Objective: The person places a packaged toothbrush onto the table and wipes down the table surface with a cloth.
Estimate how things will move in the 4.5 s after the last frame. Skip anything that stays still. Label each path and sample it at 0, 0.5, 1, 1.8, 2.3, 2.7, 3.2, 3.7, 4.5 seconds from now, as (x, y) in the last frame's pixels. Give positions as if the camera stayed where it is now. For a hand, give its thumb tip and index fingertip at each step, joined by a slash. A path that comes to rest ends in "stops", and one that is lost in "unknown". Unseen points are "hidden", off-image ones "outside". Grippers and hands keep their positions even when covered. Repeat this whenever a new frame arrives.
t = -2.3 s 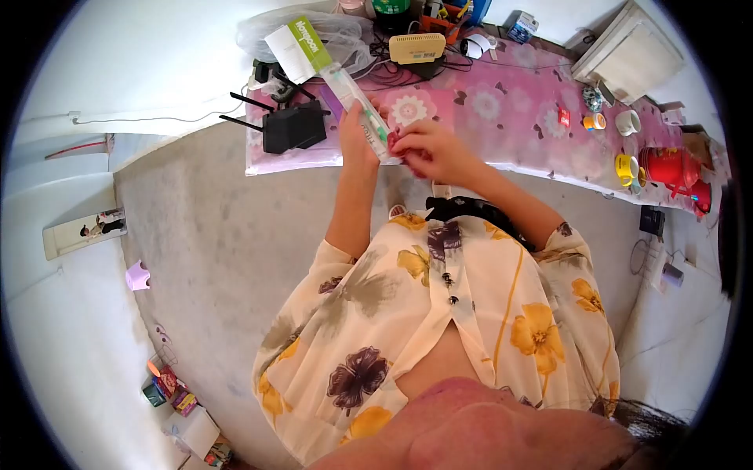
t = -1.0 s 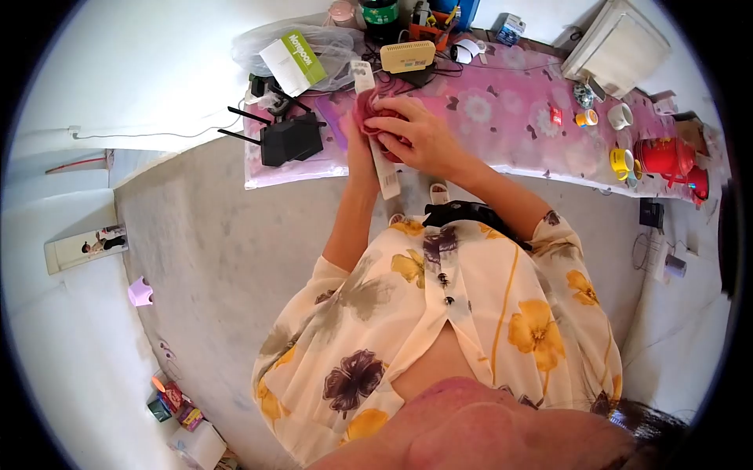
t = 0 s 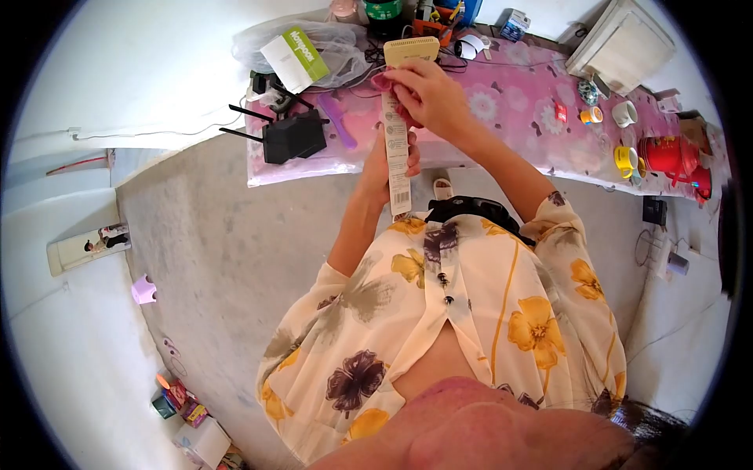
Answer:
packaged green toothbrush: (395, 146) (366, 133) (373, 127) (346, 125) (353, 118) (364, 126) (340, 130) (378, 143) (344, 121)
red cloth: (394, 92) (396, 220) (372, 140) (424, 165) (413, 156) (395, 112) (398, 155) (338, 95) (437, 144)
left hand: (388, 122)/(408, 126) (355, 116)/(382, 106) (361, 118)/(381, 105) (318, 107)/(343, 101) (343, 105)/(350, 107) (353, 102)/(351, 98) (325, 113)/(328, 113) (325, 108)/(341, 82) (318, 101)/(328, 80)
right hand: (398, 81)/(392, 67) (405, 210)/(390, 207) (385, 160)/(377, 155) (423, 155)/(408, 139) (403, 155)/(401, 148) (396, 124)/(393, 106) (396, 160)/(395, 144) (354, 111)/(341, 86) (433, 125)/(422, 124)

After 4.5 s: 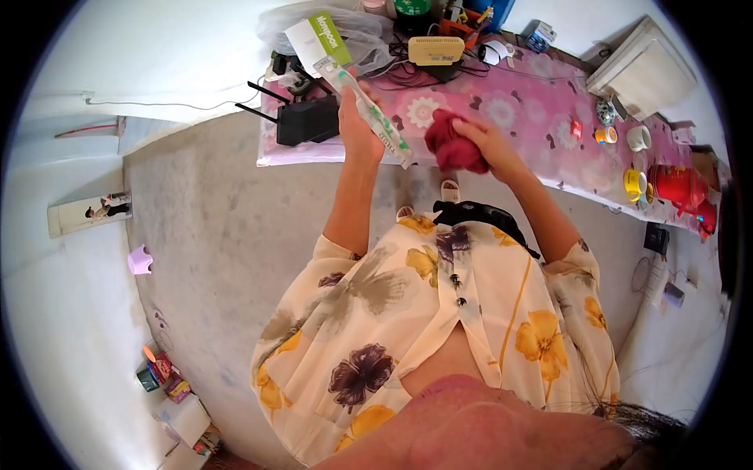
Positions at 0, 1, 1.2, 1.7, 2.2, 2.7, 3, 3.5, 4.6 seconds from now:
packaged green toothbrush: (365, 109) (378, 107) (383, 116) (379, 111) (373, 113) (355, 107) (364, 99) (390, 117) (431, 156)
red cloth: (454, 142) (411, 123) (413, 122) (406, 126) (408, 125) (423, 147) (418, 134) (443, 91) (464, 110)
left hand: (341, 85)/(353, 67) (371, 96)/(375, 77) (367, 96)/(376, 78) (365, 96)/(375, 78) (365, 96)/(367, 83) (329, 86)/(328, 73) (347, 83)/(344, 64) (404, 103)/(397, 87) (446, 157)/(450, 139)
right hand: (453, 123)/(442, 121) (395, 110)/(401, 105) (409, 99)/(405, 112) (399, 109)/(395, 102) (398, 113)/(399, 113) (413, 131)/(412, 136) (415, 107)/(408, 114) (440, 80)/(431, 79) (464, 83)/(458, 87)

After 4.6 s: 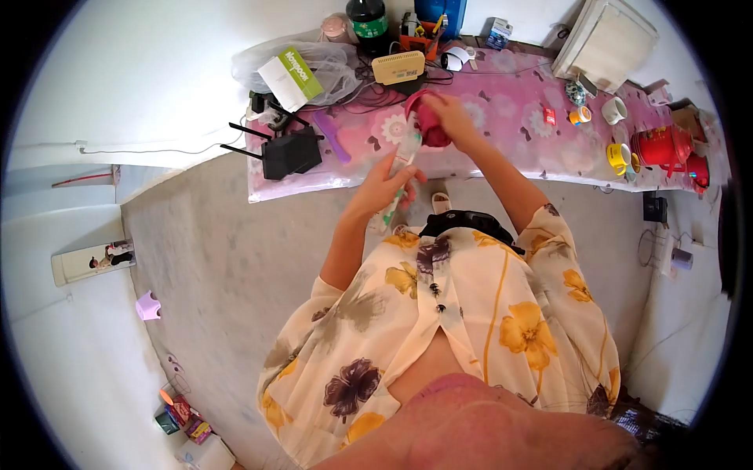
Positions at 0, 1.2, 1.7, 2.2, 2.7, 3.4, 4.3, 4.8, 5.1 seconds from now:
packaged green toothbrush: (401, 168) (407, 162) (408, 165) (406, 164) (374, 140) (349, 118) (339, 117) (342, 120) (352, 114)
red cloth: (428, 119) (440, 109) (429, 104) (402, 111) (379, 180) (395, 149) (372, 125) (399, 153) (408, 144)
left hand: (415, 167)/(418, 149) (400, 141)/(423, 149) (395, 140)/(416, 147) (389, 134)/(411, 137) (348, 127)/(380, 119) (344, 112)/(359, 113) (336, 108)/(334, 108) (331, 106)/(332, 102) (337, 106)/(339, 100)
right hand: (423, 93)/(420, 98) (445, 78)/(435, 88) (423, 111)/(423, 102) (408, 124)/(407, 112) (387, 192)/(388, 185) (391, 141)/(383, 129) (373, 133)/(371, 116) (379, 138)/(377, 144) (395, 131)/(393, 140)

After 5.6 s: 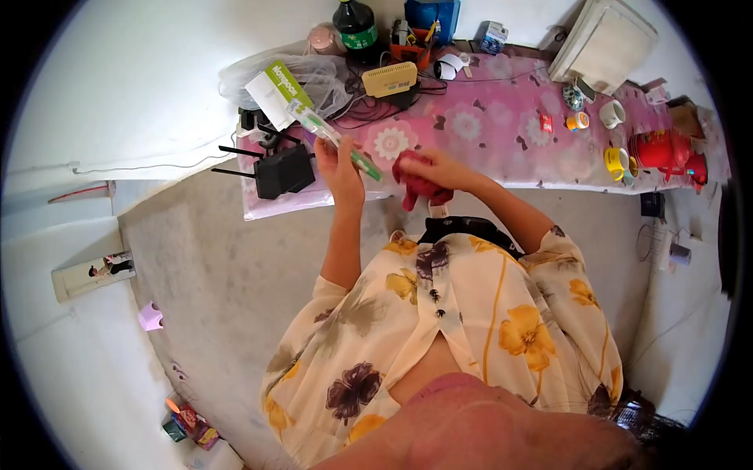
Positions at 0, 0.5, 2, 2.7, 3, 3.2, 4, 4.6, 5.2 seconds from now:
packaged green toothbrush: (337, 141) (364, 125) (251, 123) (269, 102) stops
red cloth: (420, 179) (416, 153) (384, 154) (398, 158) (413, 152) (417, 153) (429, 156) (418, 152) (418, 150)
purple comb: (320, 154) (320, 154) (320, 154) (320, 154) (320, 154) (320, 154) (316, 152) (328, 170) (321, 287)
left hand: (348, 135)/(336, 127) (387, 129)/(371, 116) (252, 110)/(235, 110) (272, 83)/(253, 86) (246, 89)/(246, 90) (245, 117)/(246, 114) (328, 169)/(324, 174) (324, 190)/(322, 194) (312, 304)/(316, 309)
right hand: (402, 164)/(404, 170) (405, 135)/(402, 155) (381, 125)/(376, 133) (405, 130)/(396, 137) (425, 131)/(416, 134) (421, 139)/(414, 137) (422, 144)/(417, 145) (410, 139)/(405, 139) (413, 139)/(407, 140)

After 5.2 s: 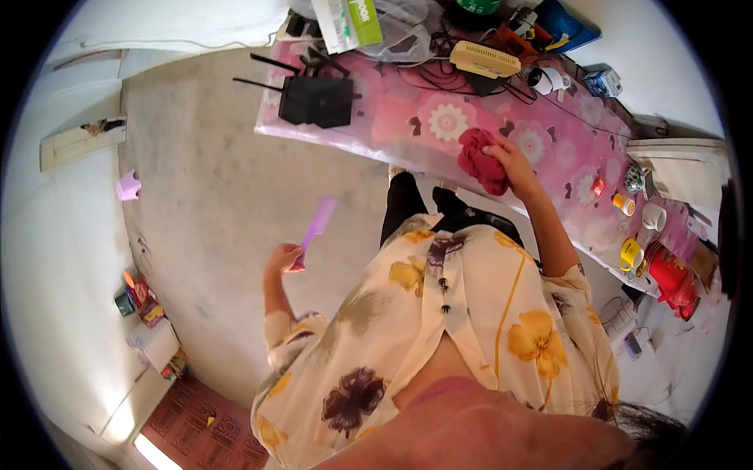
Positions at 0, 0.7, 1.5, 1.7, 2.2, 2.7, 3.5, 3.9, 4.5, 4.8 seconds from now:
red cloth: (482, 161) (489, 158) (504, 186) (495, 171) (426, 136) (424, 109) (404, 145) (416, 141) (421, 136) (406, 165)
purple comb: (315, 229) (341, 235) (372, 6) (374, 6) (376, 16) stops
left hand: (301, 245)/(303, 250) (329, 246)/(326, 253) (383, 27)/(366, 20) (385, 28)/(369, 16) (400, 127)/(394, 113) (415, 124)/(418, 100) (385, 149)/(396, 135) (400, 145)/(412, 129) (404, 141)/(418, 123) (394, 167)/(413, 156)
right hand: (484, 149)/(476, 141) (495, 143)/(487, 132) (516, 172)/(509, 162) (504, 162)/(495, 151) (452, 132)/(454, 125) (433, 125)/(431, 103) (474, 114)/(481, 124) (474, 313)/(480, 310) (445, 151)/(449, 133) (430, 184)/(423, 170)

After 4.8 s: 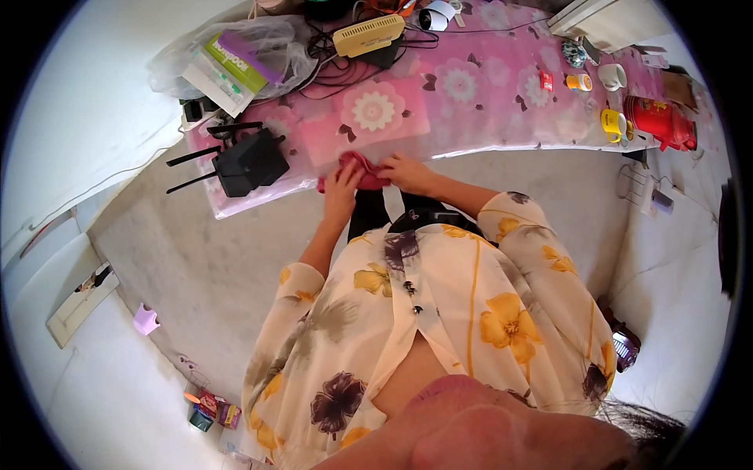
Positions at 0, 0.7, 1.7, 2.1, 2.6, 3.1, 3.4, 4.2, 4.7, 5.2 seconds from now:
red cloth: (359, 172) (317, 131) (308, 119) (309, 119) (330, 153) (311, 136) (339, 171) (339, 171) (315, 159) (303, 171)
left hand: (350, 180)/(360, 161) (323, 147)/(307, 131) (319, 180)/(307, 165) (289, 178)/(290, 171) (285, 177)/(285, 169) (294, 195)/(287, 185) (299, 189)/(294, 176) (329, 188)/(326, 174) (312, 184)/(296, 175) (258, 176)/(265, 176)
right hand: (390, 175)/(377, 167) (342, 137)/(325, 126) (288, 125)/(271, 110) (294, 119)/(272, 111) (324, 169)/(305, 169) (308, 148)/(287, 134) (326, 186)/(307, 188) (354, 170)/(335, 167) (332, 171)/(308, 163) (316, 179)/(296, 174)

